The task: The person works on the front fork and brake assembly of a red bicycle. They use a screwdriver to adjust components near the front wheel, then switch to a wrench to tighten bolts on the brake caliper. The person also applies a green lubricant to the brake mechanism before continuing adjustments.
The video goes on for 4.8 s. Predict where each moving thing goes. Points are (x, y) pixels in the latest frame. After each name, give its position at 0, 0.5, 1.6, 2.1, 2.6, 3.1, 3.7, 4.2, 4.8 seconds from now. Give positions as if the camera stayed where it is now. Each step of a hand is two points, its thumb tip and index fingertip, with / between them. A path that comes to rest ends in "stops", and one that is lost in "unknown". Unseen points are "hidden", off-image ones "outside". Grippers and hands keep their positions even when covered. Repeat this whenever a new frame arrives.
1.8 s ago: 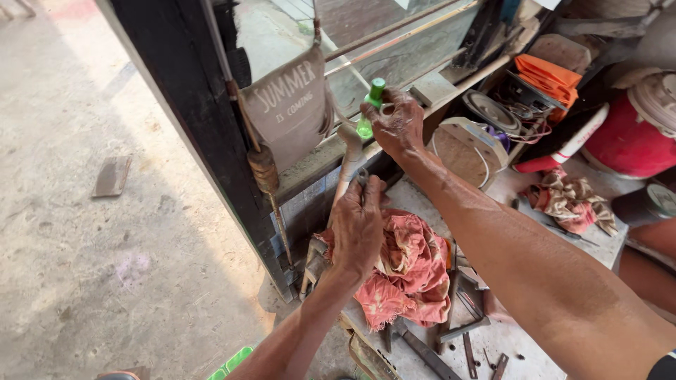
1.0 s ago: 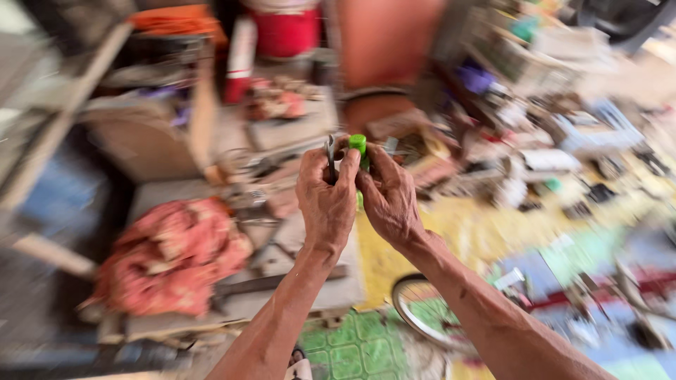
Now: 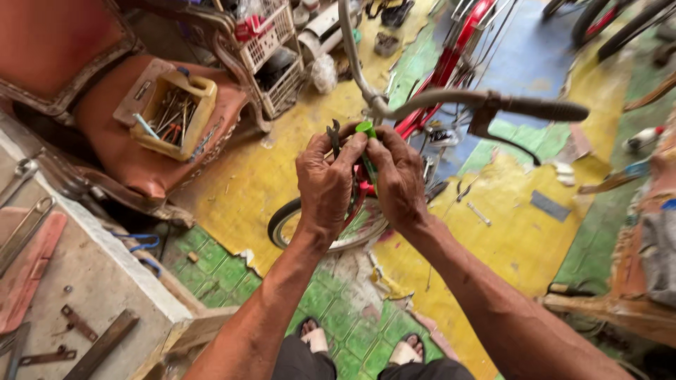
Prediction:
small green lubricant bottle: (367, 146) (378, 155) (363, 194) (367, 209) (359, 205) (365, 210) (367, 205) stops
small open-end wrench: (334, 138) (354, 147) (348, 173) (338, 194) stops
left hand: (357, 136)/(359, 127) (376, 148)/(375, 143) (357, 172)/(360, 178) (348, 196)/(345, 192) (353, 196)/(353, 192) (353, 198)/(353, 192) (355, 196)/(354, 191) (352, 197)/(352, 190) (352, 196)/(349, 193)
right hand: (373, 143)/(356, 139) (383, 152)/(370, 149) (367, 189)/(366, 180) (361, 209)/(364, 197) (360, 205)/(363, 197) (363, 210)/(364, 200) (365, 205)/(368, 195) (366, 204)/(372, 188) (367, 205)/(371, 186)

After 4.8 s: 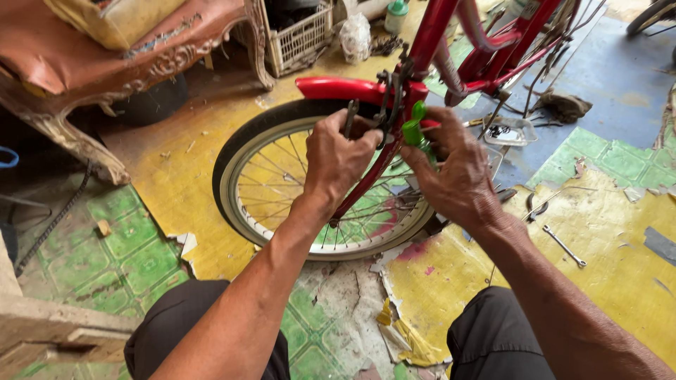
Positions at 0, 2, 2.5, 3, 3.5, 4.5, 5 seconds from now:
small green lubricant bottle: (418, 139) outside hidden hidden hidden hidden hidden
small open-end wrench: (350, 119) outside outside outside (103, 90) (318, 163) (373, 182)
left hand: (377, 133)/(370, 132) (10, 142)/(38, 162) outside outside (116, 71)/(146, 58) (376, 120)/(378, 117) (382, 119)/(383, 129)

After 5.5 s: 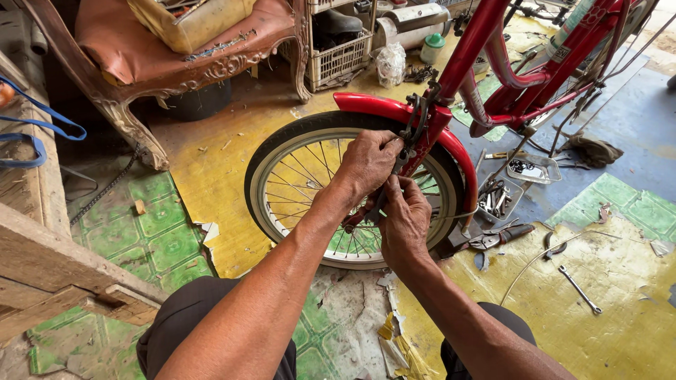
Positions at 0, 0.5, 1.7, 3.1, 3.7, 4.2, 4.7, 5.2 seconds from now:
small open-end wrench: (380, 201) (385, 193) (405, 161) (418, 157) (406, 161) (407, 159) (410, 156) (415, 151)
left hand: (403, 141)/(404, 148) (406, 142)/(409, 146) (416, 113)/(419, 151) (413, 110)/(426, 134) (415, 114)/(421, 145) (414, 112)/(423, 142) (419, 108)/(428, 136) (417, 110)/(429, 131)
right hand: (393, 177)/(383, 180) (397, 170)/(383, 179) (400, 165)/(392, 188) (416, 165)/(417, 192) (406, 163)/(396, 191) (403, 160)/(395, 187) (409, 162)/(412, 193) (418, 154)/(431, 168)

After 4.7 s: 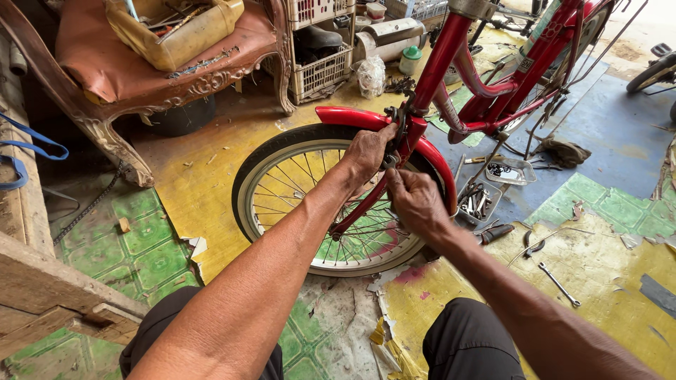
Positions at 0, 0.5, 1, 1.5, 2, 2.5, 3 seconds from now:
small open-end wrench: (391, 165) (395, 160) (387, 166) (395, 163) (404, 175) (415, 169) (417, 155)
left hand: (397, 119)/(406, 145) (395, 121)/(407, 140) (394, 122)/(397, 157) (392, 122)/(404, 149) (394, 122)/(403, 151) (363, 149)/(377, 161) (368, 152)/(376, 153)
right hand: (390, 171)/(394, 200) (398, 163)/(412, 176) (386, 171)/(378, 196) (392, 164)/(412, 191) (391, 182)/(408, 190) (393, 172)/(397, 171) (397, 158)/(396, 159)

